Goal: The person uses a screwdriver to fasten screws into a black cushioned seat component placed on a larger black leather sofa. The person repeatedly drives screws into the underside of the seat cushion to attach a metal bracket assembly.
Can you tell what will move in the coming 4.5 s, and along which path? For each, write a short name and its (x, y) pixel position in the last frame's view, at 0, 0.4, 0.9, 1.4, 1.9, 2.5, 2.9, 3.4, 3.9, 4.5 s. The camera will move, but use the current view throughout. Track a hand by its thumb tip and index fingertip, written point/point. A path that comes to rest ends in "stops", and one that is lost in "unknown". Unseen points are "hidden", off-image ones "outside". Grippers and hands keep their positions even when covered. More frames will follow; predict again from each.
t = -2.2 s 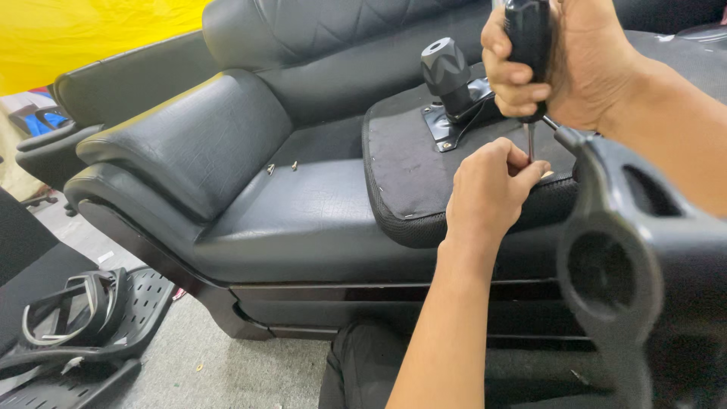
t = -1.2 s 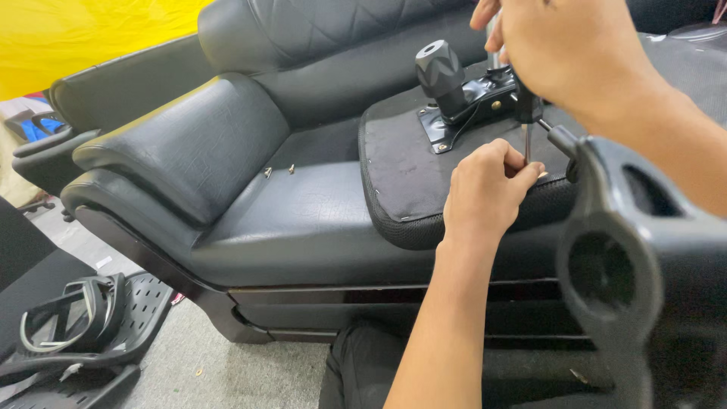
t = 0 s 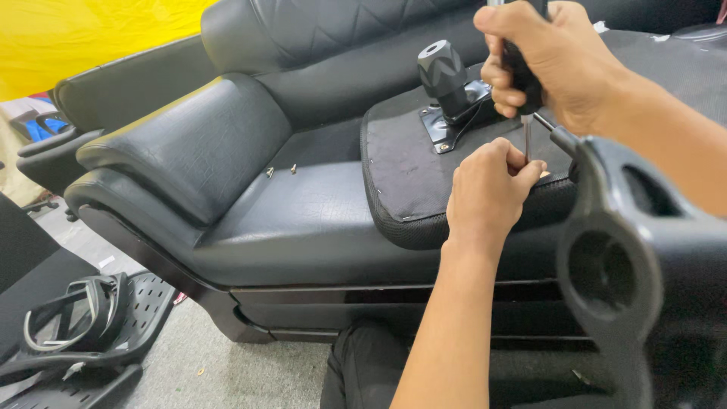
black-handled screwdriver: (525, 80) (536, 73) (533, 69) (542, 67) (545, 66) (532, 70) (536, 73) (527, 68) (538, 72) (536, 66)
right hand: (490, 22)/(509, 57) outside/(526, 49) outside/(524, 23) outside/(534, 2) outside/(531, 2) outside/(520, 23) outside/(520, 43) outside/(526, 21) outside/(532, 40) outside

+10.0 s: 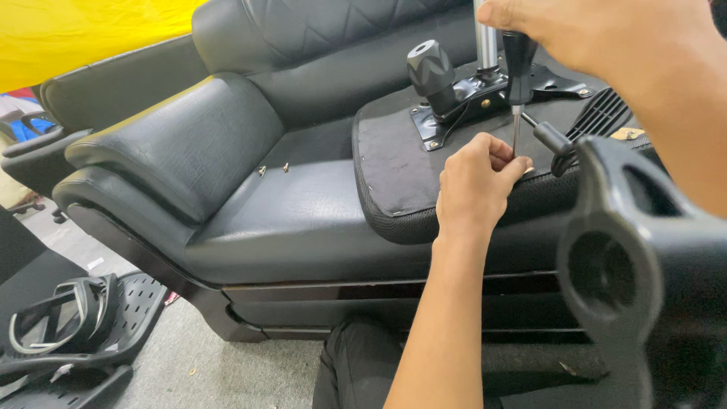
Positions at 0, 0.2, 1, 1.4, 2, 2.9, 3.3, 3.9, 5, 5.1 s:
left hand: (530, 162)/(509, 159) (529, 163)/(508, 160) (529, 164)/(508, 160) (529, 164)/(507, 161) (530, 166)/(504, 152) (526, 144)/(523, 135) (522, 152)/(516, 141) (525, 151)/(515, 145) (527, 162)/(513, 150) (527, 162)/(511, 150)

